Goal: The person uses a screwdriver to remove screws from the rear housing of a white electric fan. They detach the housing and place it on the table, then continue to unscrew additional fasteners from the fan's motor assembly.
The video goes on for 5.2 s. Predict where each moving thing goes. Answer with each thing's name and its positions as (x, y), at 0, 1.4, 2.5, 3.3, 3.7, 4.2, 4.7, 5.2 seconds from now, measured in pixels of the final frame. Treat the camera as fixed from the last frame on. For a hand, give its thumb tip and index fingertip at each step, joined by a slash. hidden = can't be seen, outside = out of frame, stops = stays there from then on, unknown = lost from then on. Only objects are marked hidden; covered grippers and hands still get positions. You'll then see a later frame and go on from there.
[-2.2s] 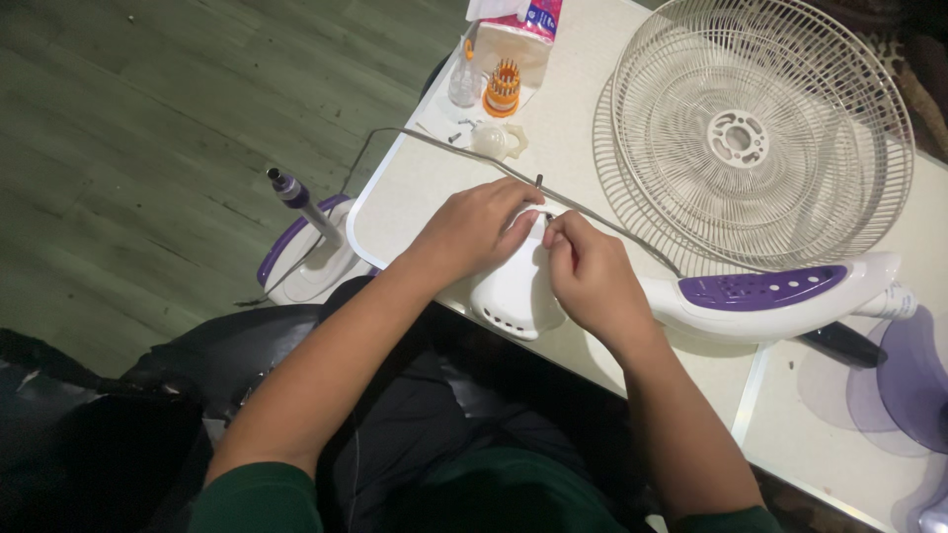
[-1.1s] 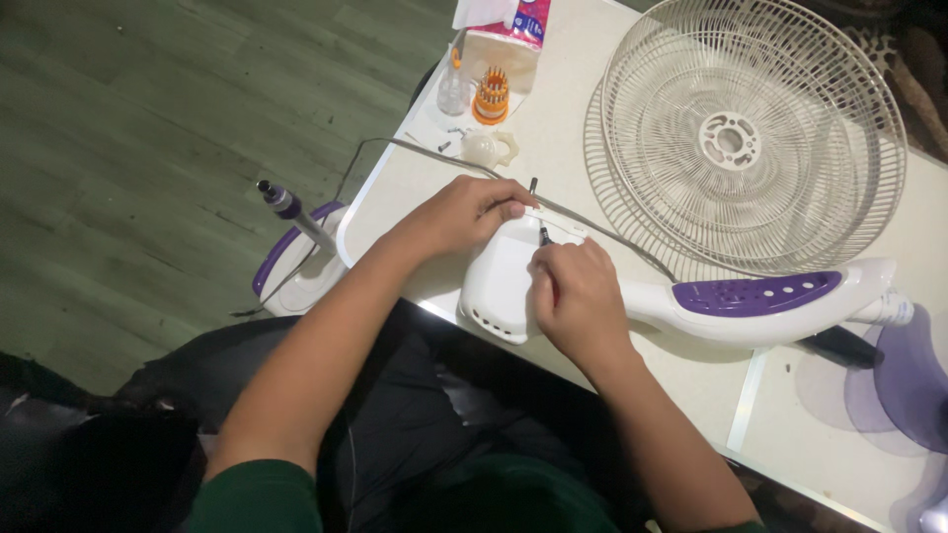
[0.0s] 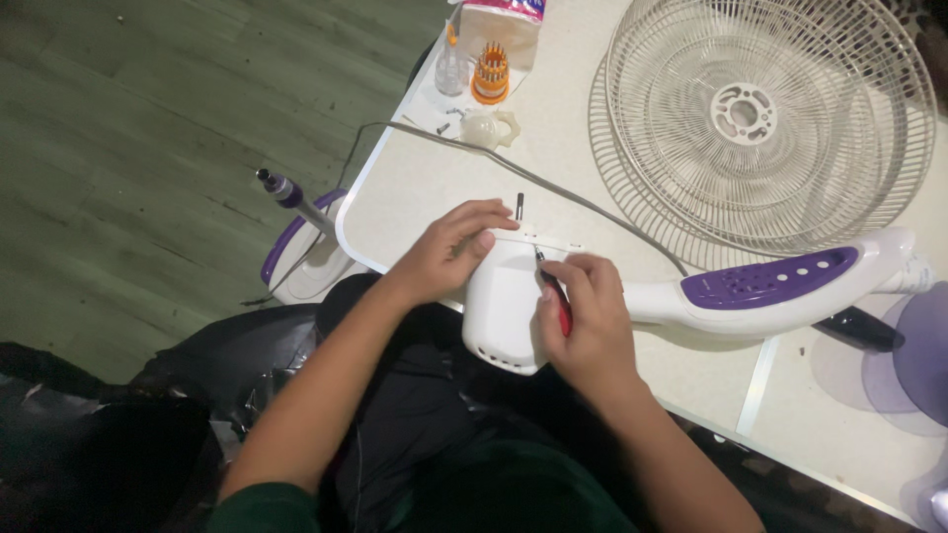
red and black screwdriver: (554, 290) (567, 280) (570, 271) (565, 266) (567, 264) (565, 258) (570, 261) (564, 248)
white and purple fan body with motor housing: (655, 303) (659, 296) (667, 297) (668, 290) stops
left hand: (492, 239)/(509, 229) (481, 245)/(486, 234) (514, 262)/(486, 226) (548, 263)/(500, 195) (546, 264)/(503, 202) stops
right hand: (549, 293)/(549, 268) (564, 285)/(574, 263) (566, 273)/(573, 257) (556, 267)/(563, 248) (556, 269)/(564, 249) (557, 266)/(564, 248) (558, 264)/(568, 238) (558, 258)/(562, 234)

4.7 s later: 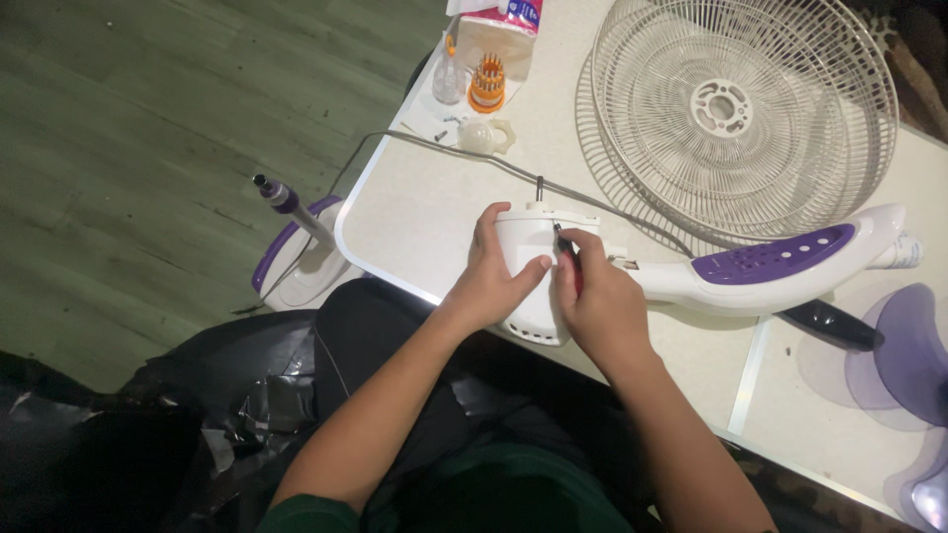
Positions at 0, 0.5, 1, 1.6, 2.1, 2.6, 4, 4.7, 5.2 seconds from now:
red and black screwdriver: (570, 258) (565, 244) (563, 254) (573, 259) (569, 247) (574, 244) (580, 244) (577, 225) (576, 235)
white and purple fan body with motor housing: (667, 283) (665, 283) (664, 281) (671, 280) (670, 278) (670, 276) (677, 278) (693, 270) (679, 272)
left hand: (545, 264)/(499, 204) (543, 264)/(498, 205) (543, 267)/(498, 205) (547, 264)/(530, 208) (546, 247)/(547, 199) (546, 248)/(545, 197) (541, 215)/(550, 198) stops
right hand: (559, 260)/(568, 235) (559, 254)/(563, 230) (553, 259)/(559, 236) (562, 265)/(578, 235) (559, 253)/(568, 228) (564, 245)/(568, 223) (568, 243)/(569, 221) (584, 239)/(576, 213) (574, 251)/(572, 221)

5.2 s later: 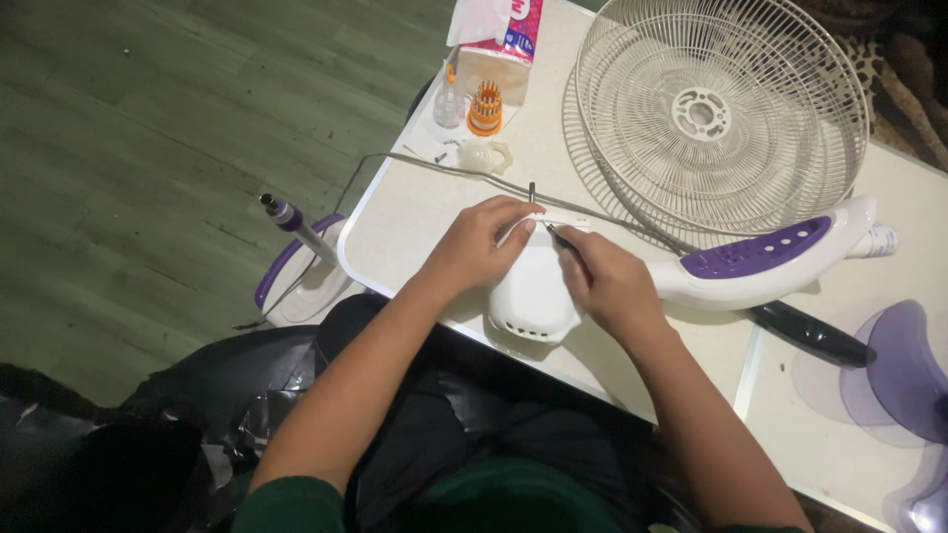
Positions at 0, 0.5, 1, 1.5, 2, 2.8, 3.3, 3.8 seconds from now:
red and black screwdriver: (566, 246) (564, 242) (559, 232) (561, 234) (559, 231) (543, 223) (544, 234) (542, 240)
white and purple fan body with motor housing: (665, 280) (660, 277) (684, 281) (679, 276) (675, 274) (672, 274) (656, 278) (653, 282)
right hand: (564, 261)/(562, 232) (565, 261)/(562, 232) (571, 248)/(557, 225) (563, 251)/(555, 227) (563, 247)/(554, 225) (550, 239)/(549, 223) (542, 245)/(544, 230) (540, 254)/(543, 230)

